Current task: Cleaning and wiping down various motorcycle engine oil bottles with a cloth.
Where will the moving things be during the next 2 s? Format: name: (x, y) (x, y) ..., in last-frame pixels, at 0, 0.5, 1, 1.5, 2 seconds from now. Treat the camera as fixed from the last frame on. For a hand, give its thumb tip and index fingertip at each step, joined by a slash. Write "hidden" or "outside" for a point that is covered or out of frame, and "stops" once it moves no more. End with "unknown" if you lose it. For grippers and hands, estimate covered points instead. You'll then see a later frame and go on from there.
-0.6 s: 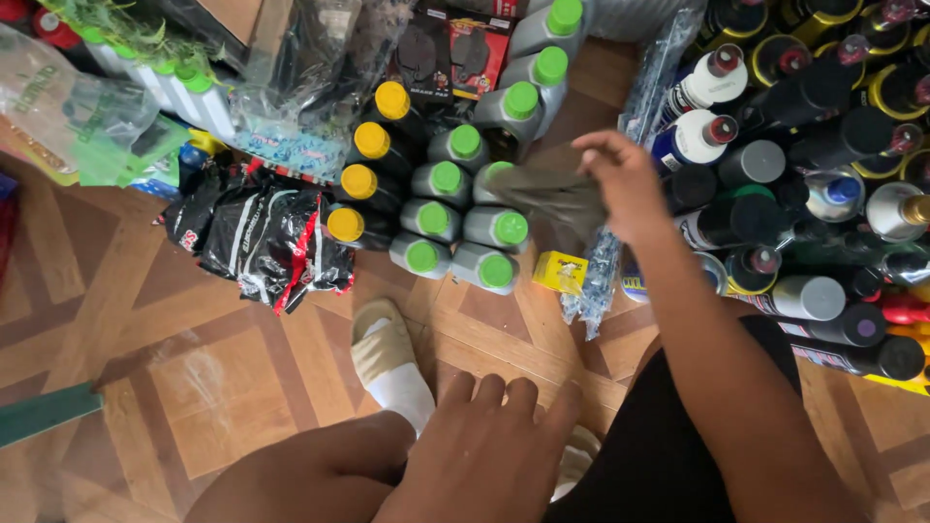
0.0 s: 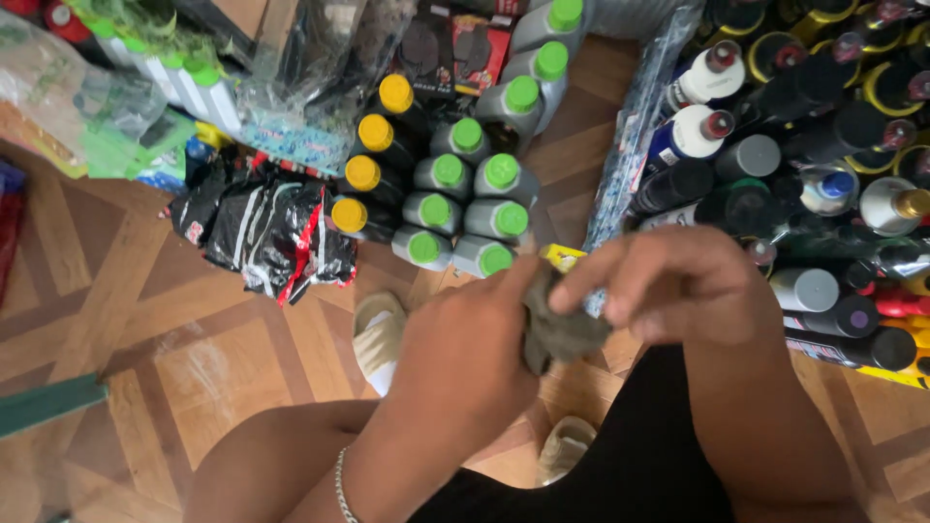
olive green cloth: (559, 323) (529, 315) (521, 309) (517, 309) (512, 305)
small yellow box: (561, 259) (561, 259) (555, 261) (542, 269) (561, 250)
left hand: (521, 345)/(538, 255) (485, 332)/(517, 267) (484, 322)/(506, 263) (484, 315)/(497, 266) (479, 326)/(499, 250)
right hand: (645, 318)/(633, 301) (554, 249)/(554, 212) (538, 281)/(534, 251) (541, 290)/(530, 274) (584, 234)/(558, 232)

